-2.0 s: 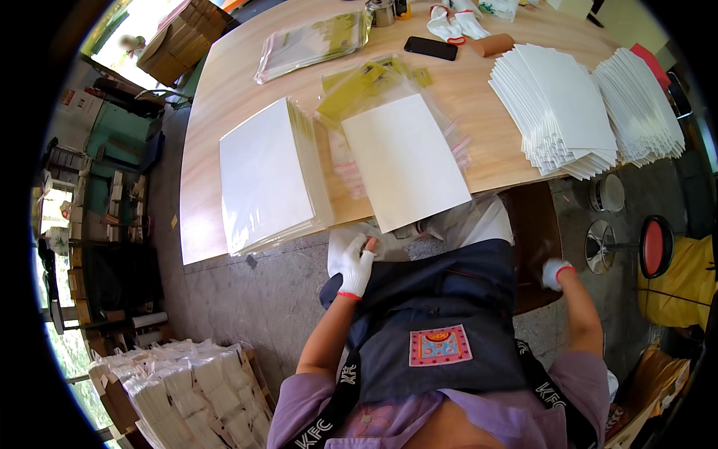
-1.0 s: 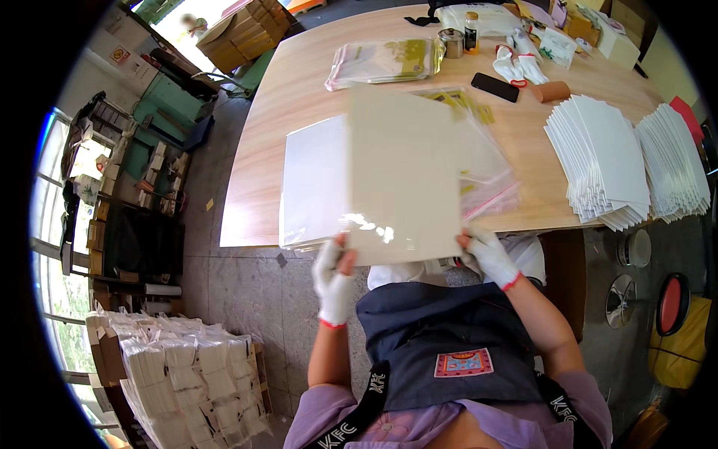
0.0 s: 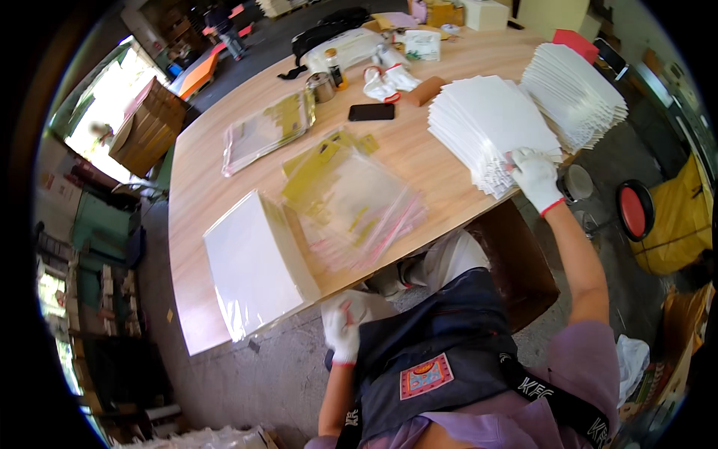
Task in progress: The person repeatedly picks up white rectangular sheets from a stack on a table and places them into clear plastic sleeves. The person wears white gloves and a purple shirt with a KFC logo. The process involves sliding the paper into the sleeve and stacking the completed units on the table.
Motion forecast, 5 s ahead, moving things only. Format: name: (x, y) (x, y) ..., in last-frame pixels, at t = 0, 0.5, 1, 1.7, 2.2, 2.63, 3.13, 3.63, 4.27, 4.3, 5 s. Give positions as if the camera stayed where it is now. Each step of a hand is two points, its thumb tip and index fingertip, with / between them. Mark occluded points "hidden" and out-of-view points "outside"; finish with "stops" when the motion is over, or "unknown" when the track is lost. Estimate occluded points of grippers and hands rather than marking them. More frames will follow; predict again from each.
white rectangular sheet: (510, 120) (502, 149) (467, 206) (431, 248) (433, 250) (372, 219) (369, 221) (366, 227) (368, 231) (373, 230) (366, 238)
clear plastic sleeve: (353, 200) (358, 202) (348, 209) (352, 206) (369, 205) (370, 216) (369, 221) (366, 227) (368, 231) (374, 230) (366, 238)
left hand: (349, 315)/(346, 301) (370, 255)/(370, 242) (346, 248)/(347, 238) (346, 251)/(355, 237) (415, 251)/(403, 238) (414, 277)/(416, 269) (374, 294)/(379, 294) (367, 300)/(374, 301) (362, 303)/(369, 305) (363, 305)/(369, 306) (355, 302)/(347, 297)
right hand: (512, 165)/(517, 158) (531, 209)/(527, 215) (526, 216)/(519, 203) (485, 266)/(476, 257) (488, 273)/(479, 267) (431, 256)/(418, 255) (384, 295)/(387, 289) (423, 265)/(422, 265) (506, 229)/(503, 230) (515, 244)/(515, 244) (429, 252)/(437, 253)

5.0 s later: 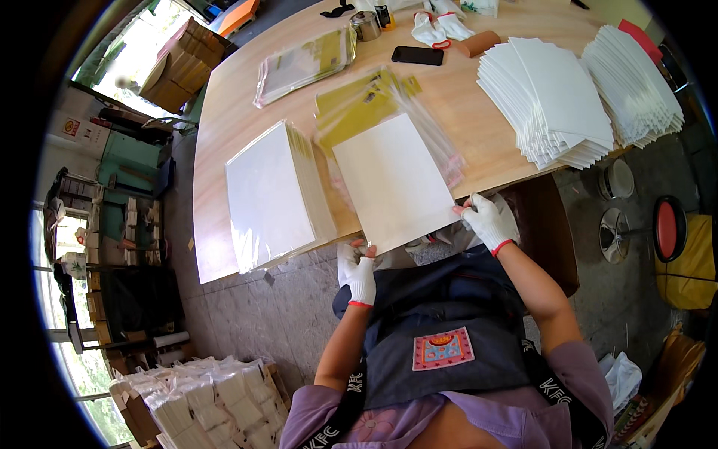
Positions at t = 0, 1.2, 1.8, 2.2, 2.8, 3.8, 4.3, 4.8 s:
white rectangular sheet: (395, 183) (268, 198) stops
clear plastic sleeve: (395, 183) (268, 198) stops
white rectangular sheet: (558, 90) (564, 89) (560, 108) (570, 113) (482, 201) (431, 196) (408, 166) (408, 167)
clear plastic sleeve: hidden (392, 146) (390, 142) (393, 143) (384, 144) (402, 164) (407, 166) (408, 167)
left hand: (373, 248)/(365, 242) (330, 281)/(322, 269) (396, 198)/(394, 185) (395, 187)/(393, 175) (385, 185)/(387, 177) (445, 237)/(443, 227) (399, 241)/(405, 241) (393, 243)/(398, 245)
right hand: (458, 209)/(466, 212) (546, 133)/(555, 121) (557, 186)/(560, 191) (593, 157)/(591, 151) (539, 224)/(527, 210) (474, 239)/(467, 235) (416, 242)/(419, 235) (414, 243)/(417, 239)

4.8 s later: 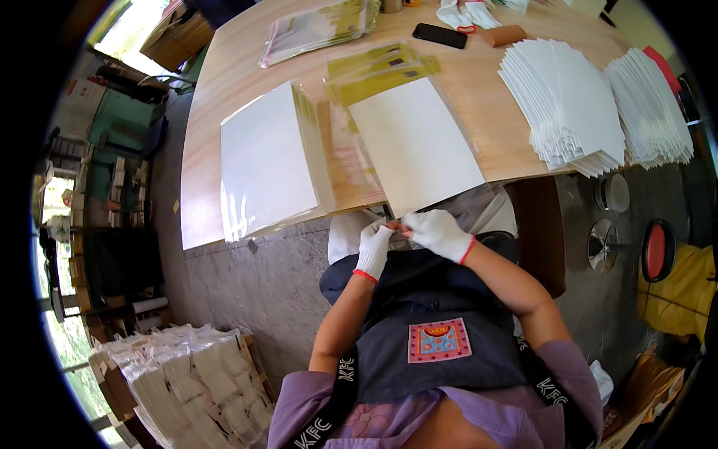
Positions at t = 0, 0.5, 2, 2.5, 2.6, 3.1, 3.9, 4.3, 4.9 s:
white rectangular sheet: (416, 146) (412, 152) (264, 161) stops
clear plastic sleeve: (416, 146) (412, 151) (264, 161) stops
white rectangular sheet: hidden hidden (589, 95) (587, 101) (586, 113) (583, 115) (473, 206) (469, 203) (465, 199)
left hand: (391, 223)/(396, 225) (387, 232)/(391, 219) (264, 256)/(250, 246) (403, 199)/(403, 179) (412, 181)/(409, 161) (387, 175)/(390, 160) (373, 177)/(379, 170) (372, 178)/(380, 168) (382, 195)/(378, 173)
right hand: (415, 226)/(418, 222) (525, 241)/(530, 234) (490, 142)/(494, 138) (567, 142)/(574, 138) (561, 172)/(568, 167) (599, 163)/(595, 161) (527, 234)/(517, 224) (519, 231)/(511, 221) (514, 229)/(506, 222)

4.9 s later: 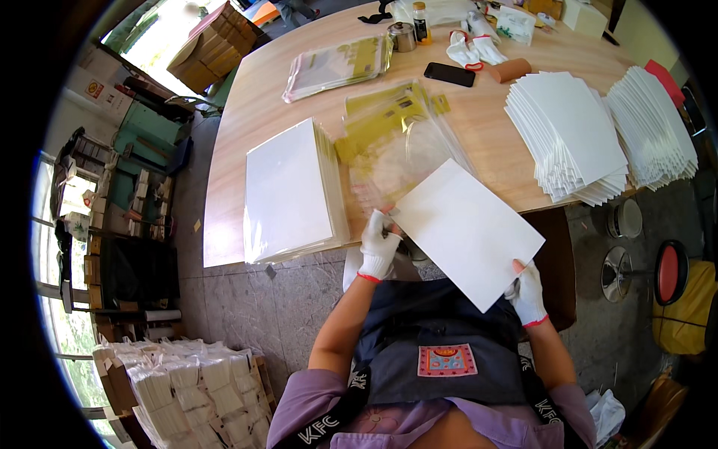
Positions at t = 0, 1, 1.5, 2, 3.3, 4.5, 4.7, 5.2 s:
white rectangular sheet: (468, 232) (416, 178) (415, 178) (415, 189) (270, 191) (284, 192) stops
clear plastic sleeve: (407, 168) (415, 176) (416, 178) (415, 189) (271, 191) (284, 192) stops
white rectangular sheet: hidden hidden hidden hidden (572, 122) (580, 161) (560, 173) (482, 224)
clear plastic sleeve: hidden hidden hidden hidden (405, 165) (417, 154) (413, 156) (407, 150)
left hand: (395, 229)/(391, 208) (436, 250)/(440, 242) (396, 247)/(402, 251) (392, 263)/(393, 264) (246, 254)/(242, 241) (415, 210)/(414, 195) (399, 202)/(401, 191) (384, 191)/(391, 185)
right hand: (517, 261)/(511, 254) (461, 237)/(449, 232) (406, 253)/(412, 248) (565, 286)/(566, 284) (341, 224)/(345, 229) (598, 207)/(596, 204) (598, 216)/(594, 206) (527, 257)/(516, 247)

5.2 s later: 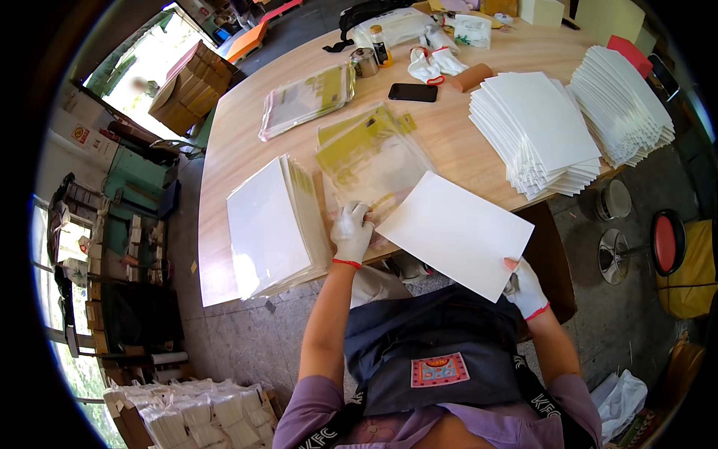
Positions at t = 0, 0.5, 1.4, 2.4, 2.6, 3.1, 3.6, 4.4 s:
white rectangular sheet: (455, 233) (443, 236) (387, 204) (393, 212) (385, 213) (385, 218) (260, 220) (267, 229)
clear plastic sleeve: (376, 174) (373, 182) (392, 203) (394, 212) (385, 212) (385, 218) (260, 220) (267, 229)
white rectangular sheet: hidden hidden hidden hidden hidden hidden (530, 121) (547, 124)
left hand: (362, 216)/(368, 209) (371, 229)/(370, 212) (413, 268)/(420, 265) (375, 289)/(373, 285) (381, 287)/(380, 281) (360, 274)/(356, 265) (236, 291)/(229, 278) (354, 290)/(356, 282)
right hand: (509, 258)/(497, 249) (489, 266)/(481, 258) (431, 256)/(421, 253) (560, 302)/(566, 297) (494, 259)/(497, 247) (454, 240)/(458, 245) (329, 248)/(332, 254) (566, 172)/(558, 171)

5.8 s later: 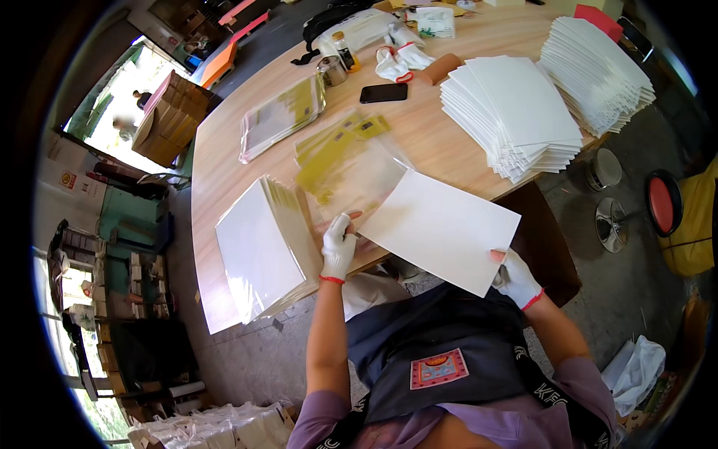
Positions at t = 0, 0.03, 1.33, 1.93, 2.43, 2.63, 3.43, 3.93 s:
white rectangular sheet: (440, 230) (441, 229) (364, 212) (367, 212) (372, 213) (368, 219) (351, 186) (241, 245)
clear plastic sleeve: (357, 180) (358, 179) (378, 205) (378, 208) (378, 210) (376, 216) (363, 181) (249, 240)
left hand: (351, 230)/(358, 218) (350, 230)/(358, 218) (390, 278)/(395, 278) (371, 281)/(378, 280) (381, 286)/(378, 281) (373, 282)/(369, 278) (331, 227)/(328, 216) (231, 308)/(225, 297)
right hand: (498, 249)/(487, 245) (496, 249)/(486, 246) (410, 271)/(407, 268) (457, 225)/(455, 226) (471, 254)/(471, 241) (441, 243)/(441, 232) (431, 213)/(424, 224) (307, 254)/(320, 256)

